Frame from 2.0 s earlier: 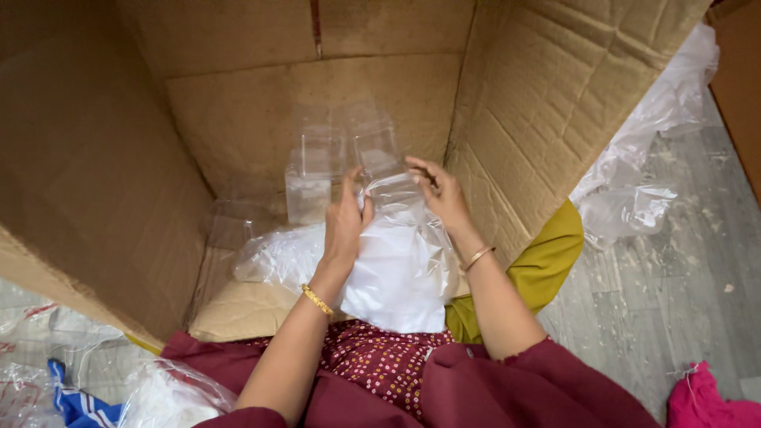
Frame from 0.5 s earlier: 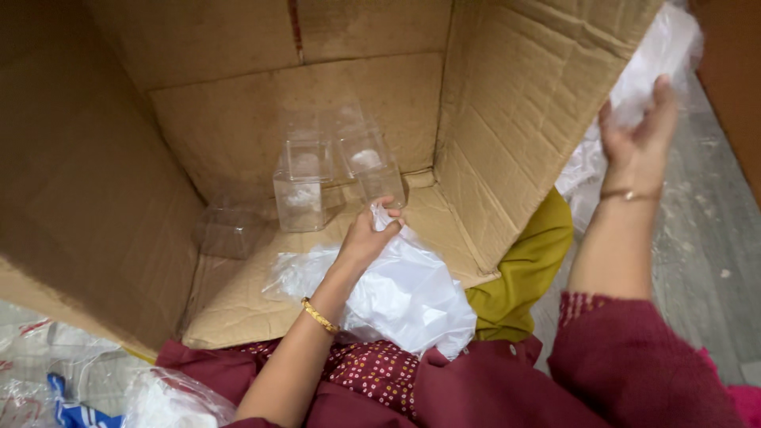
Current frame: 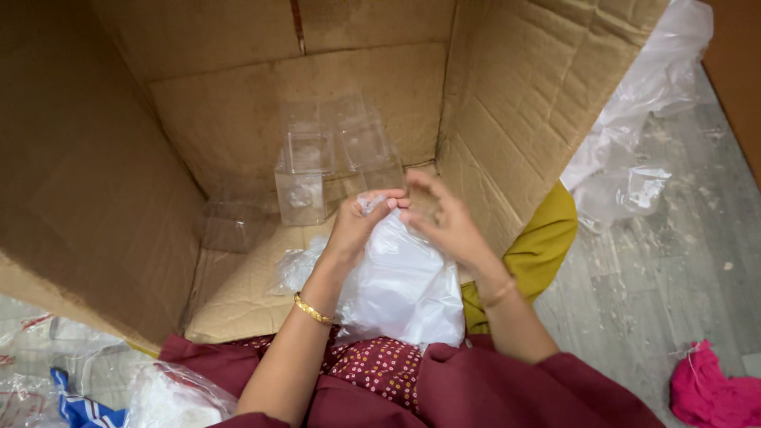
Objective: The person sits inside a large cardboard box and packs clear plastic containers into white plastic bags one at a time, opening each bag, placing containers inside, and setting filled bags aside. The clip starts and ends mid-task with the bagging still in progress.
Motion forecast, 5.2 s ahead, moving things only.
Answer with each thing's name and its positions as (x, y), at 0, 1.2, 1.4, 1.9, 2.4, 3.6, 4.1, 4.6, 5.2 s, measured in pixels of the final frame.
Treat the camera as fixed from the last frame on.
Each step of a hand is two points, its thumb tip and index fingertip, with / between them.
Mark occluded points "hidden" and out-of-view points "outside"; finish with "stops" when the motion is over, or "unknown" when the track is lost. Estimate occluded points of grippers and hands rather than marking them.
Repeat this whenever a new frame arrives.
bunch of white plastic bags: (398, 279) (368, 274) (372, 265) (397, 277) (393, 306) (393, 294) (387, 292) (391, 289) (379, 262)
translucent plastic bag: hidden (398, 193) (390, 182) (410, 208) (419, 176) (609, 144) (615, 152) stops
clear plastic container: (366, 145) (366, 145) (366, 145) (398, 193) (414, 218) hidden hidden hidden hidden
left hand: (394, 203)/(401, 194) (350, 184)/(346, 172) (356, 173)/(350, 163) (376, 186)/(378, 185) (383, 232)/(386, 229) (397, 218)/(404, 203) (395, 208)/(401, 198) (390, 206)/(392, 212) (353, 175)/(348, 172)
right hand: (410, 211)/(414, 184) (403, 154)/(403, 152) (399, 134)/(397, 130) (431, 178)/(425, 170) (430, 223)/(426, 210) (634, 157)/(635, 155) (403, 220)/(404, 205) (415, 203)/(406, 203) (391, 127)/(381, 120)

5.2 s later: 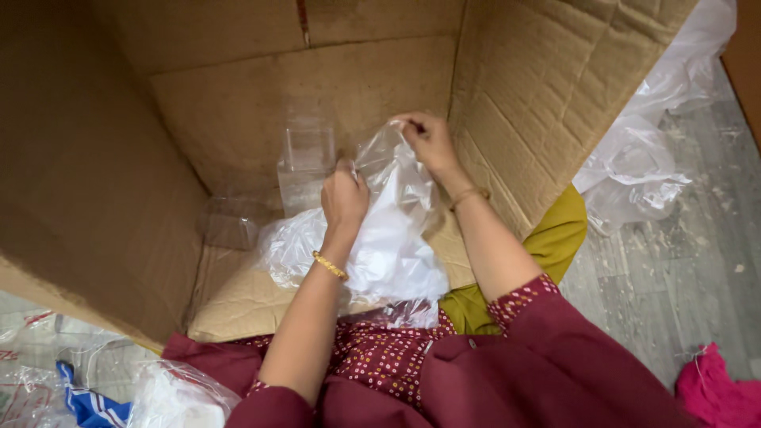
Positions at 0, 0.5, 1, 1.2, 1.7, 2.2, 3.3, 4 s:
bunch of white plastic bags: (383, 259) (398, 262) (390, 250) (412, 247) (403, 277) (396, 298) (283, 282) (359, 275)
translucent plastic bag: (395, 169) (407, 188) (410, 180) (415, 179) (392, 181) (361, 201) (212, 182) (251, 226)
clear plastic container: hidden hidden hidden hidden (395, 199) (361, 204) (220, 167) (254, 245)
stack of clear plastic containers: (307, 164) (307, 164) (307, 164) (307, 164) (307, 164) (307, 164) (307, 164) (357, 166)
left hand: (358, 171)/(353, 168) (371, 169)/(368, 170) (378, 156)/(376, 154) (380, 154)/(386, 167) (372, 196)/(370, 193) (398, 220)/(401, 201) (217, 210)/(218, 202) (346, 190)/(343, 207)
right hand: (397, 122)/(388, 115) (420, 159)/(412, 146) (414, 144)/(409, 146) (427, 142)/(422, 139) (402, 177)/(395, 169) (383, 234)/(398, 184) (393, 177)/(408, 135) (383, 173)/(407, 132)

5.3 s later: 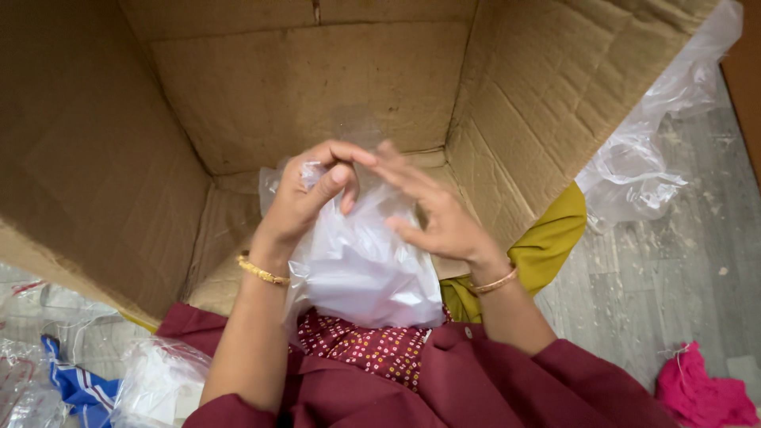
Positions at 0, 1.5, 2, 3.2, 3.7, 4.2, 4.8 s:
bunch of white plastic bags: (366, 262) (391, 270) (386, 266) (392, 259) (400, 277) (399, 275) (400, 263)
translucent plastic bag: (271, 190) (271, 190) (271, 190) (283, 175) (291, 175) (267, 169) (328, 110)
left hand: (346, 174)/(366, 165) (345, 139)/(367, 132) (338, 130)/(349, 132) (251, 120)/(254, 114) (320, 173)/(309, 150) (291, 169)/(294, 165) (279, 85)/(290, 56)
right hand: (390, 223)/(377, 173) (392, 228)/(378, 218) (380, 229)/(367, 217) (421, 238)/(404, 190) (453, 266)/(427, 260) (451, 265)/(425, 256) (448, 249)/(422, 243)

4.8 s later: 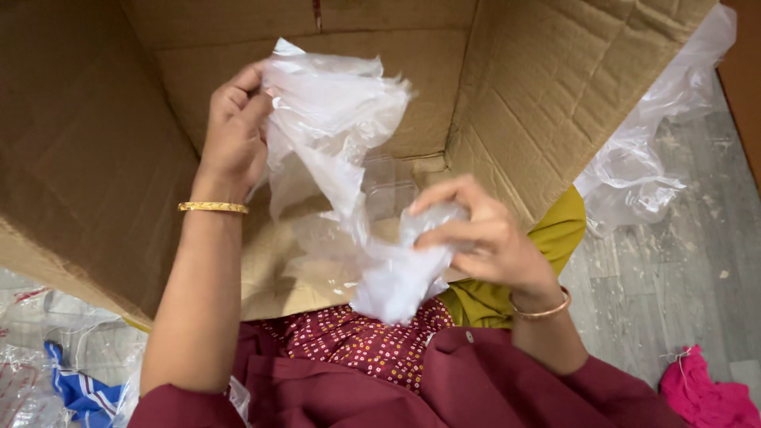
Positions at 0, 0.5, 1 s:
bunch of white plastic bags: (402, 267) (382, 227) (370, 198)
translucent plastic bag: (331, 117) (346, 167) (369, 138)
left hand: (282, 92)/(292, 64) (345, 139)/(363, 113) (358, 158)/(366, 116)
right hand: (449, 253)/(424, 247) (422, 181)/(417, 165) (399, 149)/(401, 143)

